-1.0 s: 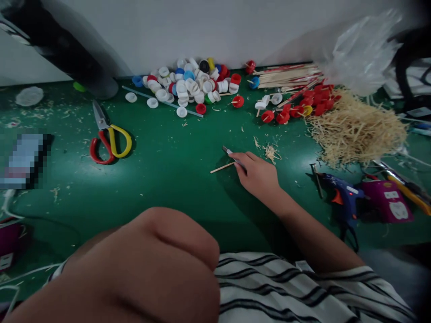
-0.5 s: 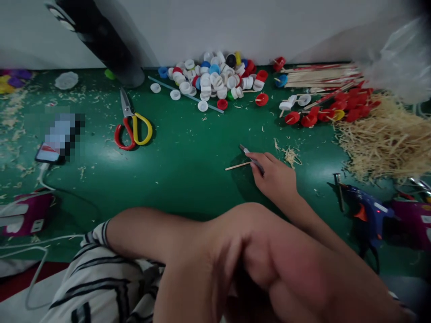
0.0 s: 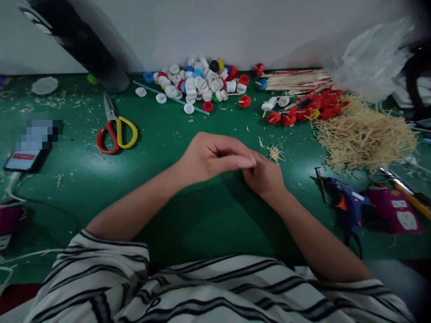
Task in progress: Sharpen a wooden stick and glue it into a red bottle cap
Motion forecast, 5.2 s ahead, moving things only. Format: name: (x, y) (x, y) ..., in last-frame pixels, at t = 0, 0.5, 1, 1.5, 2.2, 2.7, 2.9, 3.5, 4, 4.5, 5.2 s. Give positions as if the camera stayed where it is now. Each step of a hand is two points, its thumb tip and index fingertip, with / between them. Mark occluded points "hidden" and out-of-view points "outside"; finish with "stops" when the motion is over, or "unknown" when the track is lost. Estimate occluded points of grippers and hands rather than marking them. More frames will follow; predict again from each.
thin wooden stick: (227, 164) (228, 162) (218, 158) stops
small metal craft knife: (239, 158) (240, 159) (228, 165) (226, 168) (226, 165) (233, 162) (228, 168) (226, 164) (229, 166) (228, 165) (232, 163)
left hand: (261, 162)/(243, 164) (220, 165)/(218, 165) (213, 164)/(209, 163) (217, 168)/(208, 172) (216, 167)/(208, 172) (217, 170)/(209, 177) stops
right hand: (244, 161)/(239, 150) (241, 163)/(235, 151) (236, 172)/(226, 165) (232, 174)/(225, 169) (232, 172)/(224, 165) (239, 167)/(232, 162) (234, 173)/(226, 168) (232, 171)/(225, 165) (235, 172)/(228, 167) (235, 171)/(228, 166) (239, 168)/(232, 162)

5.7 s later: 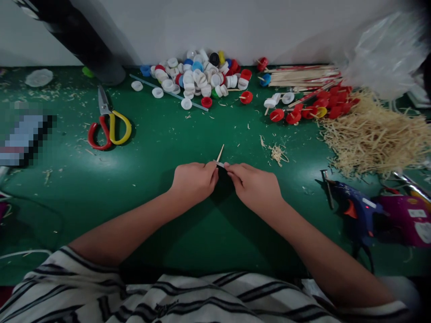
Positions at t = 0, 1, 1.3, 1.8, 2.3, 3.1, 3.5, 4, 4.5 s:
small metal craft knife: (227, 167) (226, 165) (224, 162) (228, 164) (237, 151) (229, 167) (229, 167) (227, 168) (231, 160)
right hand: (231, 172)/(225, 169) (231, 170)/(225, 166) (229, 167)/(223, 161) (234, 169)/(227, 164) (241, 158)/(235, 153) (236, 172)/(228, 168) (235, 173)/(227, 169) (234, 172)/(227, 169) (236, 165)/(230, 161)

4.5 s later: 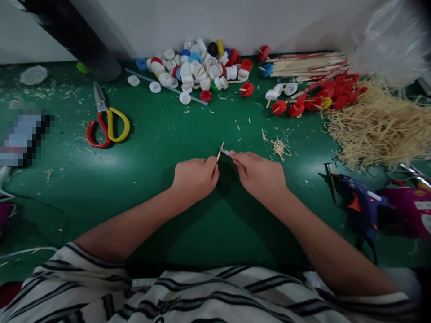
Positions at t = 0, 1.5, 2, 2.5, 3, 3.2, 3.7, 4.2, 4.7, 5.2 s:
small metal craft knife: (232, 155) (229, 159) (232, 154) (228, 163) (229, 164) (228, 162) (225, 159) (236, 150) (229, 159) (228, 155)
right hand: (238, 160)/(231, 156) (236, 167)/(229, 162) (238, 159)/(231, 154) (233, 165)/(226, 160) (234, 170)/(227, 165) (233, 166)/(226, 162) (232, 165)/(225, 162) (240, 156)/(233, 151) (234, 163)/(228, 161) (235, 157)/(229, 153)

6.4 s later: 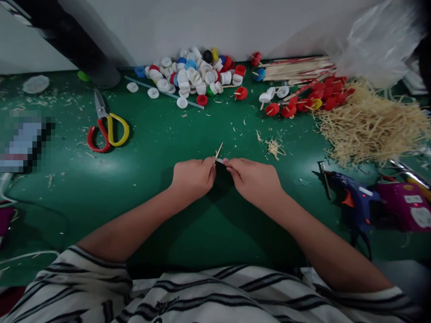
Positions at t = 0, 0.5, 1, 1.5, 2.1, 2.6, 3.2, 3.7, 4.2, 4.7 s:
small metal craft knife: (226, 162) (228, 165) (228, 161) (227, 160) (228, 161) (235, 151) (235, 155) (232, 157) (232, 149) (237, 155)
right hand: (231, 166)/(226, 165) (234, 168)/(226, 164) (235, 168)/(227, 164) (232, 164)/(226, 163) (233, 165)/(226, 161) (240, 155)/(235, 151) (239, 160)/(234, 156) (237, 163)/(231, 160) (236, 156)/(231, 152) (242, 160)/(236, 156)

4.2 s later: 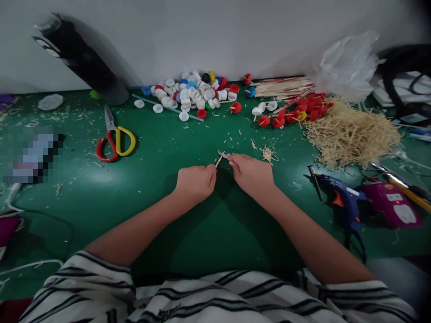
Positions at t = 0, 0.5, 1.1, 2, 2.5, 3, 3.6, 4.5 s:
small metal craft knife: (229, 157) (234, 162) (236, 164) (247, 151) (228, 165) (235, 158) (235, 157) (243, 153)
right hand: (233, 163)/(228, 159) (239, 166)/(234, 163) (241, 169)/(236, 166) (251, 156)/(248, 152) (235, 170)/(228, 167) (238, 163)/(234, 160) (239, 163)/(235, 160) (246, 158)/(242, 155)

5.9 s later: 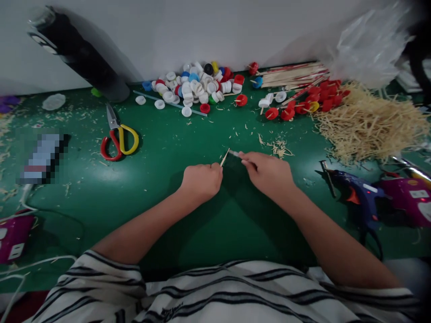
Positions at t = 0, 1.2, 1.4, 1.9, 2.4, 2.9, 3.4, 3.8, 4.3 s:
small metal craft knife: (240, 156) (230, 170) (237, 160) (231, 169) (233, 161) (232, 167) (249, 152) (239, 162) (240, 158)
right hand: (247, 160)/(241, 156) (236, 172)/(229, 170) (242, 166)/(236, 164) (234, 172)/(227, 171) (240, 166)/(234, 162) (236, 170)/(229, 169) (254, 157)/(249, 153) (244, 166)/(237, 163) (243, 165)/(236, 155)

